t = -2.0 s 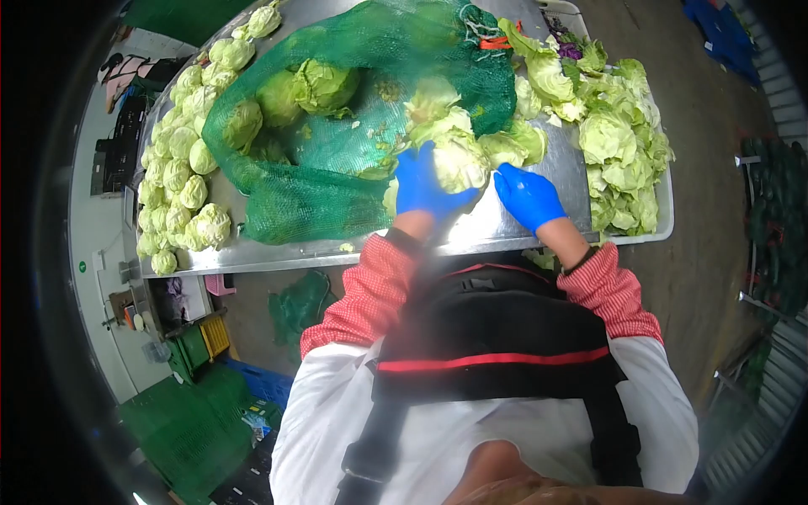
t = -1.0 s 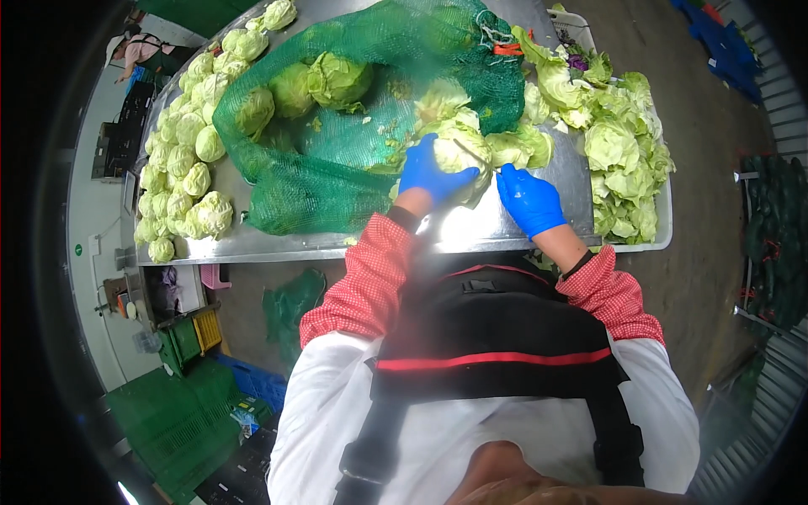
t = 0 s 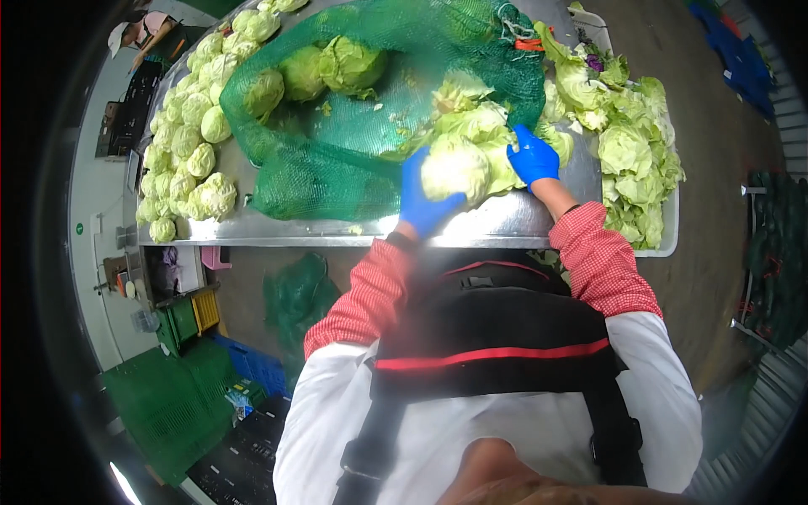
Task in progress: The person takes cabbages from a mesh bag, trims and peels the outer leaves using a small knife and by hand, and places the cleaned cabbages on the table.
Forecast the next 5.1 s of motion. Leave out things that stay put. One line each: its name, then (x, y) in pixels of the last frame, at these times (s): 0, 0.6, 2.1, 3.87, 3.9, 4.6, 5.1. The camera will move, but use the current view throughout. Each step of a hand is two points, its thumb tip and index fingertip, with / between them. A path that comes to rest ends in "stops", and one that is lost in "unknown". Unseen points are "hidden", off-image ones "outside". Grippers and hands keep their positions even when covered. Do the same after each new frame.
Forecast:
pale green cabbage: (454, 172) (462, 147) (449, 131) (421, 133) (415, 132) (437, 166) (434, 166)
small curved knife: (513, 138) (512, 108) (510, 153) (484, 122) (480, 121) (458, 155) (458, 146)
left hand: (462, 198)/(427, 152) (391, 129)/(450, 121) (399, 140)/(447, 117) (395, 154)/(378, 113) (392, 155)/(375, 112) (438, 172)/(409, 143) (442, 175)/(407, 143)
right hand: (511, 147)/(514, 131) (501, 138)/(509, 111) (479, 173)/(509, 116) (478, 136)/(473, 127) (473, 135)/(469, 126) (476, 175)/(480, 172) (463, 155)/(473, 154)

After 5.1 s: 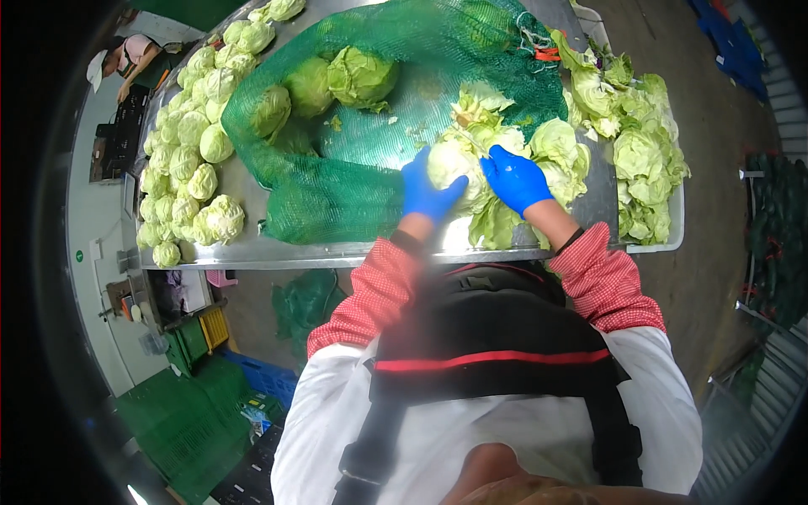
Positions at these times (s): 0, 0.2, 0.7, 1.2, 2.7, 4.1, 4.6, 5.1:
pale green cabbage: (456, 174) (458, 178) (413, 162) (420, 157) (450, 175) (462, 167) (412, 159) (441, 179)
small curved knife: (480, 154) (484, 146) (493, 126) (503, 144) (517, 138) hidden (509, 133) (476, 163)
left hand: (464, 184)/(425, 152) (465, 196)/(430, 155) (382, 173)/(388, 149) (385, 164)/(403, 139) (440, 195)/(411, 143) (474, 184)/(437, 143) (377, 166)/(404, 149) (450, 187)/(414, 161)
right hand: (486, 164)/(494, 161) (479, 151)/(487, 140) (477, 150)/(494, 122) (470, 160)/(483, 130) (504, 170)/(517, 156) (483, 147)/(496, 130) (502, 144)/(512, 132) (474, 183)/(478, 183)

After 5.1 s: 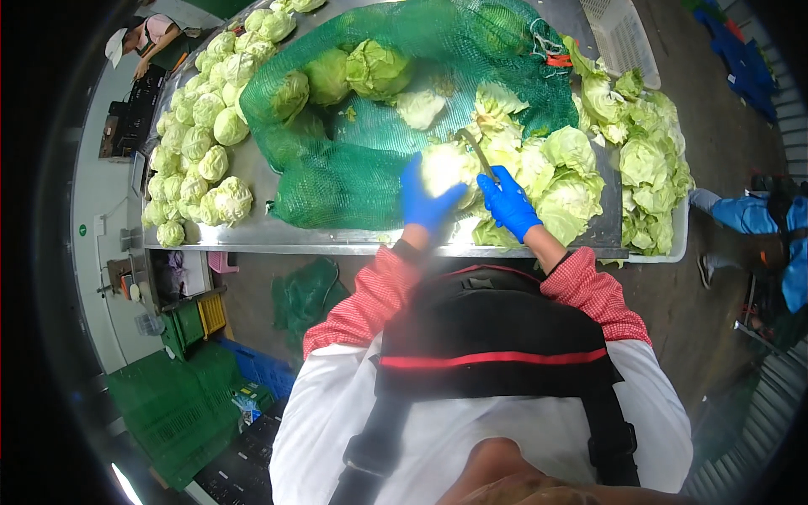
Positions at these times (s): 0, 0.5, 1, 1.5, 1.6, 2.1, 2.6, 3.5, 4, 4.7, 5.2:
pale green cabbage: (449, 174) (467, 167) (463, 170) (431, 166) (420, 157) (440, 164) (453, 170) (452, 193) (460, 179) (459, 179) (424, 173)
small curved knife: (484, 162) (486, 162) hidden hidden hidden (461, 139) (487, 154) (491, 146) (490, 172) (482, 145) (506, 146)
left hand: (457, 182)/(424, 156) (484, 180)/(440, 138) (477, 191)/(439, 141) (410, 165)/(431, 159) (386, 160)/(421, 157) (427, 167)/(421, 142) (463, 202)/(436, 133) (461, 223)/(437, 153) (474, 199)/(438, 154) (470, 200)/(439, 155) (404, 175)/(415, 159)
right hand: (481, 181)/(484, 181) (507, 181)/(509, 175) (484, 153)/(503, 136) (503, 155)/(505, 147) (503, 149)/(512, 142) (462, 193)/(468, 135) (461, 178)/(476, 133) (493, 157)/(498, 156) (498, 183)/(500, 181) (480, 166)/(493, 155) (503, 160)/(508, 151)

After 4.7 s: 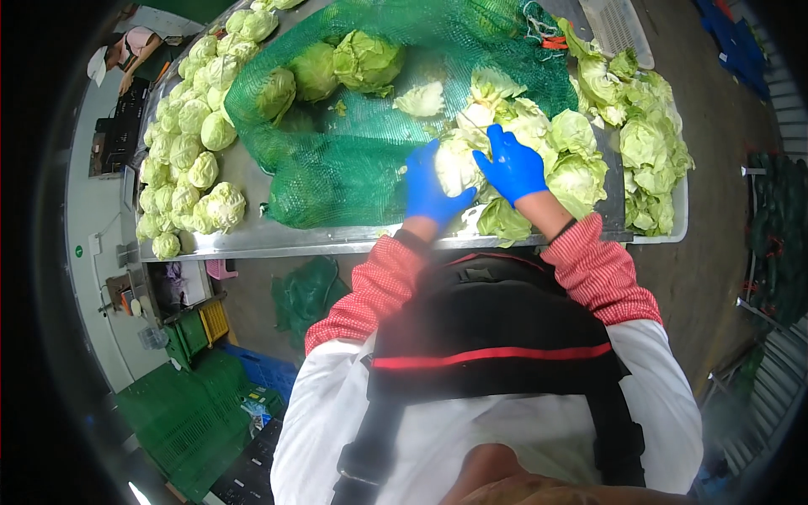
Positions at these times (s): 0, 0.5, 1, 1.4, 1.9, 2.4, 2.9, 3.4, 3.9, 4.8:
pale green cabbage: (457, 167) (422, 161) (434, 157) (428, 151) (458, 133) (474, 127) (464, 117) (390, 110) (288, 137) (269, 134)
small curved knife: (480, 131) (504, 130) (489, 109) (501, 106) (516, 104) (528, 118) (520, 115) (413, 79) (330, 69) (270, 174)
left hand: (470, 189)/(435, 143) (401, 166)/(411, 149) (374, 149)/(432, 133) (389, 150)/(423, 135) (421, 132)/(447, 110) (457, 131)/(455, 104) (432, 124)/(457, 105) (331, 123)/(383, 98) (247, 159)/(258, 124) (228, 166)/(248, 135)
right hand: (479, 153)/(491, 141) (502, 145)/(507, 136) (467, 165)/(501, 105) (463, 184)/(492, 124) (502, 138)/(506, 116) (526, 155)/(524, 132) (501, 135)/(513, 100) (400, 131)/(414, 67) (317, 104)/(321, 101) (267, 180)/(258, 174)

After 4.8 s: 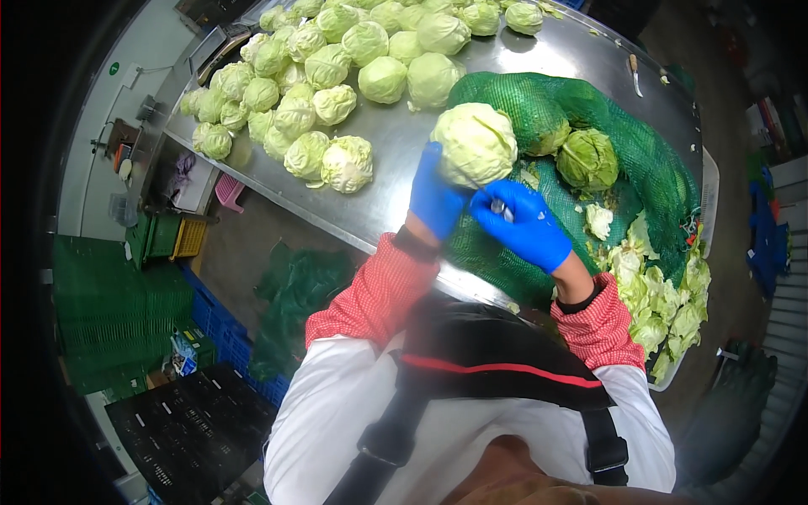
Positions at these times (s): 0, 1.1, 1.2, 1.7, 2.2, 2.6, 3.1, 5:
pale green cabbage: (473, 145) (452, 135) (445, 133) (323, 42) (468, 38) stops
small curved knife: (499, 206) (464, 134) (455, 144) (555, 180) (590, 270) (620, 280) (653, 291) hidden
leafy green cabbage: (587, 159) (587, 159) (587, 159) (587, 159) (587, 159) (573, 152) (581, 187) (606, 275)
pile of loose cabbage leaves: (638, 284) (638, 284) (638, 284) (638, 284) (629, 309) (624, 306) (677, 303) (673, 320)
left hand: (437, 147)/(461, 130) (410, 132)/(443, 117) (404, 131)/(435, 118) (289, 47)/(309, 45) (567, 170)/(569, 162) (571, 113)/(579, 139) (576, 191)/(558, 155) (593, 293)/(616, 244)
right hand: (487, 206)/(485, 194) (470, 159)/(474, 134) (464, 177)/(467, 158) (530, 205)/(534, 204) (575, 266)/(598, 252) (582, 300)/(602, 281) (645, 286)/(660, 270) (605, 281)/(603, 276)

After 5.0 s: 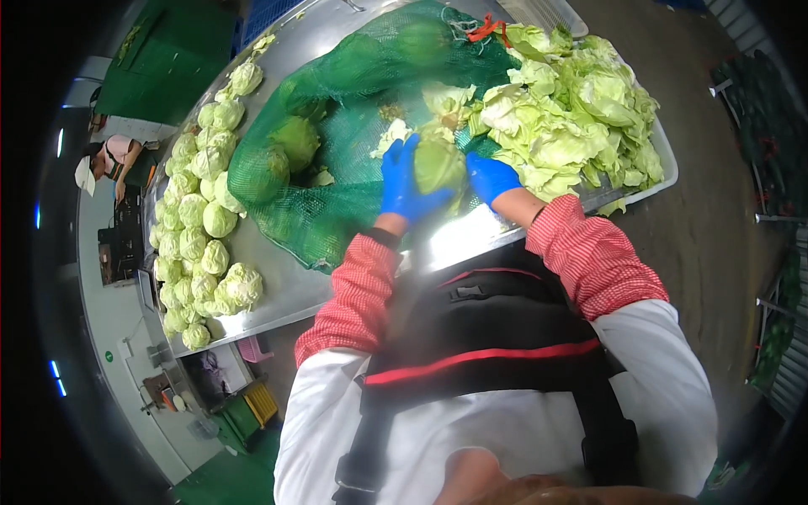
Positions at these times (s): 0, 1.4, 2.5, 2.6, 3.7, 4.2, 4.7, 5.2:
small curved knife: hidden hidden (457, 164) (461, 140) (469, 143) (468, 153) (467, 164) (467, 162)
leafy green cabbage: (436, 169) (425, 198) (435, 201) (436, 203) (433, 197) (423, 199) stops
left hand: (449, 191)/(416, 139) (424, 207)/(377, 184) (427, 203)/(410, 173) (426, 206)/(403, 178) (430, 195)/(401, 169) (408, 202)/(366, 193) (413, 198)/(378, 197) (425, 195)/(390, 182)
right hand: (470, 164)/(470, 160) (441, 168)/(458, 133) (460, 175)/(457, 157) (457, 145)/(450, 134) (476, 166)/(477, 145) (440, 196)/(443, 154) (454, 178)/(461, 153) (462, 177)/(468, 157)

